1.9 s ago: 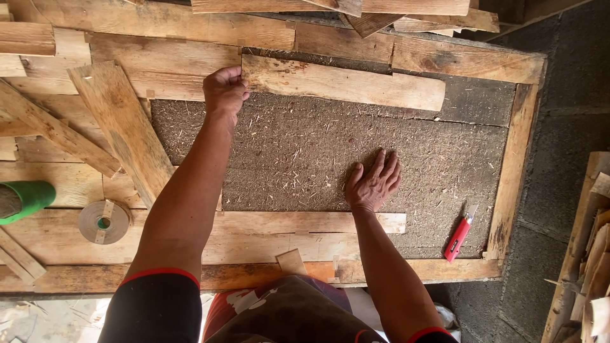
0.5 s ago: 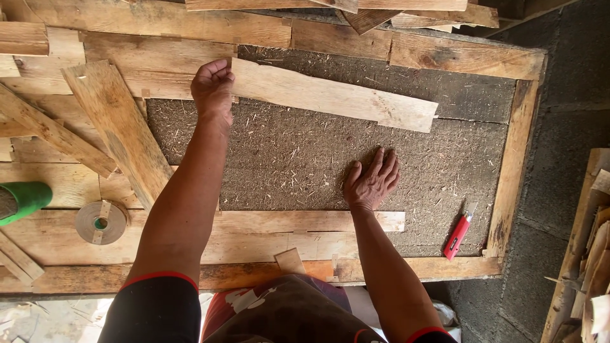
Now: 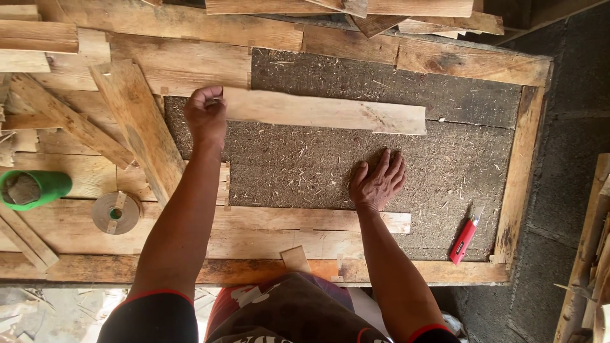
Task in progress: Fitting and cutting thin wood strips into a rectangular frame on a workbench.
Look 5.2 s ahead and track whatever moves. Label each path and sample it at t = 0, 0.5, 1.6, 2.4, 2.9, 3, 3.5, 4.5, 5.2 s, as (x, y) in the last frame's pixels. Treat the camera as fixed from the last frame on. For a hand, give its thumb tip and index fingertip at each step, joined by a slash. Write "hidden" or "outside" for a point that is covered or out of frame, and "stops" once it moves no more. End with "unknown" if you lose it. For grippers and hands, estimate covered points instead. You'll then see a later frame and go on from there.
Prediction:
long pale wood strip: (322, 112) (325, 120) (349, 77) stops
left hand: (225, 102)/(223, 91) (226, 113)/(227, 107) (250, 60)/(250, 57) (258, 83)/(252, 65) (257, 89)/(254, 65) (256, 89)/(255, 65) (259, 87)/(254, 65) (262, 87)/(255, 62) (266, 88)/(256, 63)
right hand: (364, 162)/(390, 149) (364, 162)/(389, 149) (364, 162)/(389, 149) (363, 161)/(389, 149) (387, 142)/(408, 135) (405, 124)/(430, 116) (411, 105)/(448, 82) (419, 107)/(441, 82) (421, 107)/(443, 83)

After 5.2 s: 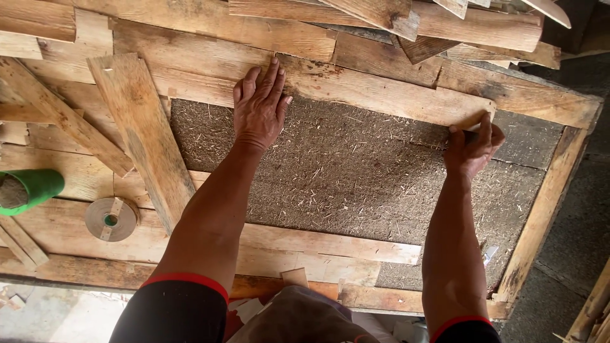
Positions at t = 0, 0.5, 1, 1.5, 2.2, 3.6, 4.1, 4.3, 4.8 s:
long pale wood strip: (384, 93) (383, 94) (383, 95) (387, 97) (393, 100) (390, 105) stops
red utility knife: (488, 256) (488, 256) (488, 256) (488, 256) (488, 256) (480, 271) (481, 246) (455, 196) (435, 127)
left hand: (288, 95)/(280, 65) (293, 100)/(280, 65) (293, 100)/(279, 64) (296, 102)/(281, 66) (422, 132)/(418, 96) (418, 144)/(417, 103) stops
right hand: (453, 130)/(484, 110) (450, 129)/(480, 112) (449, 127)/(481, 114) (435, 124)/(481, 115) (441, 125)/(486, 116) (461, 269)/(486, 270) (475, 249)/(477, 249) (446, 204)/(451, 197) (437, 138)/(443, 118)

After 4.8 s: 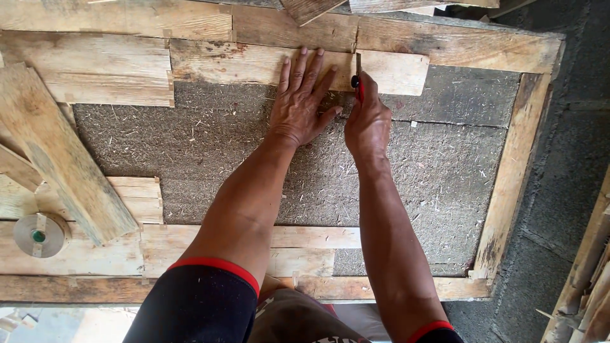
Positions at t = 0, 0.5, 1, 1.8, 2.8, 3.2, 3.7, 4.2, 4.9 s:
long pale wood strip: (299, 68) (297, 66) (297, 66) (296, 67) (297, 68) (297, 65) (300, 64) (302, 67) (286, 96)
red utility knife: (359, 86) (356, 84) (358, 84) (360, 95) (356, 85) (358, 85) (371, 99) (433, 84) (430, 164)
left hand: (343, 107)/(334, 63) (343, 105)/(334, 62) (341, 106)/(334, 61) (340, 107)/(333, 62) (341, 106)/(334, 62) (341, 105)/(334, 60) (342, 105)/(336, 59) (343, 105)/(332, 57) (333, 118)/(317, 80)
right hand: (365, 98)/(367, 74) (361, 94)/(359, 74) (362, 94)/(358, 74) (365, 107)/(364, 82) (360, 94)/(357, 70) (363, 98)/(357, 71) (372, 105)/(377, 88) (423, 96)/(429, 81) (417, 162)/(413, 165)

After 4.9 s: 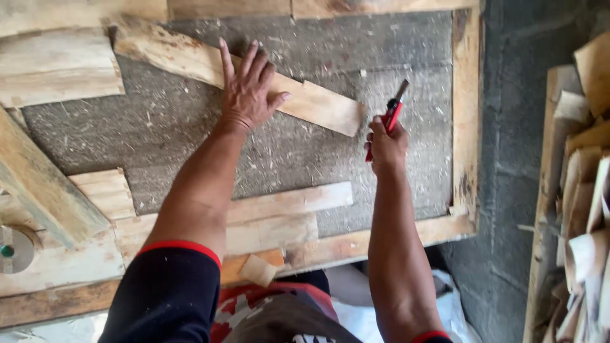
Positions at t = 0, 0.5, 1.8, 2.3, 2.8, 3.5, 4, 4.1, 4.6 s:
long pale wood strip: (240, 76) (252, 107) (365, 175) (367, 169) stops
red utility knife: (390, 116) (408, 201) (367, 114) (362, 90) (370, 79) (365, 86) (365, 93) (365, 94) (363, 106)
left hand: (289, 90)/(268, 58) (279, 89)/(275, 90) (354, 228)/(358, 188) (355, 228)/(357, 184) (352, 221)/(359, 181) (355, 224)/(358, 182) stops
right hand: (377, 117)/(375, 121) (397, 201)/(394, 197) (371, 128)/(372, 102) (372, 107)/(368, 80) (378, 86)/(369, 79) (371, 99)/(368, 79) (368, 109)/(371, 86) (370, 112)/(370, 87) (373, 127)/(367, 100)

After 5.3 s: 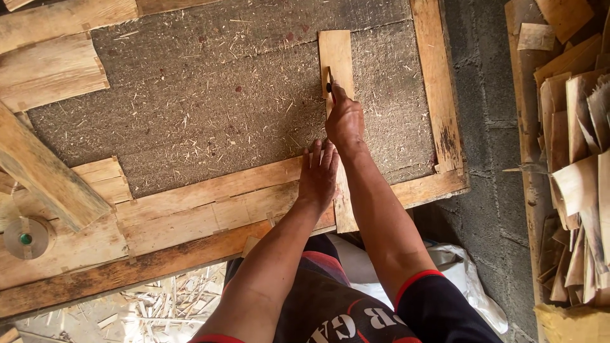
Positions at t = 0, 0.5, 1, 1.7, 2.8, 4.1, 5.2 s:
long pale wood strip: (341, 131) (341, 130) (341, 127) (344, 129) (345, 141) (242, 172) (254, 183)
red utility knife: (332, 90) (332, 101) (333, 108) (335, 114) (368, 157) (395, 137) (398, 157)
left hand: (340, 192)/(334, 148) (340, 190)/(334, 148) (339, 184)/(334, 143) (325, 168)/(335, 143) (341, 153)/(323, 143) (281, 164)/(270, 160) (244, 170)/(244, 170)
right hand: (343, 108)/(337, 82) (342, 122)/(338, 94) (343, 131)/(339, 102) (346, 137)/(341, 108) (357, 172)/(362, 160) (354, 155)/(351, 151) (308, 213)/(305, 208)

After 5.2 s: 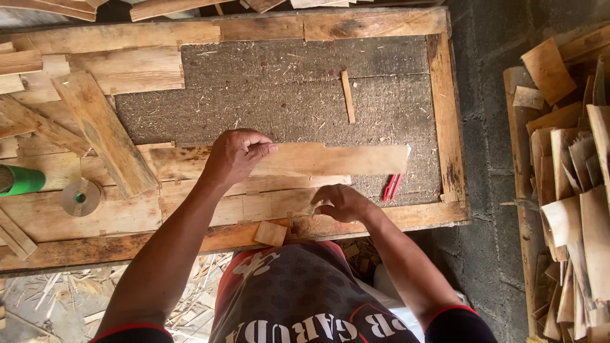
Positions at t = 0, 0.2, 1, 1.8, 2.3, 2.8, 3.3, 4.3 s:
long pale wood strip: (278, 160) (261, 152) (186, 166) (260, 87) (272, 43) (258, 36) stops
thin wood sliver: (348, 96) (348, 96) (310, 150) (283, 206) stops
left hand: (273, 147)/(272, 149) (249, 144)/(248, 147) (165, 171)/(168, 167) (198, 73)/(196, 59) (166, 78)/(166, 53) (171, 80)/(174, 48) (170, 75)/(175, 47) (171, 67)/(175, 47)
right hand: (315, 206)/(312, 203) (338, 165)/(336, 160) (333, 149)/(330, 154) (264, 102)/(262, 106) (270, 52)/(268, 57) (263, 47)/(263, 51) (270, 52)/(269, 64) (294, 43)/(293, 27)

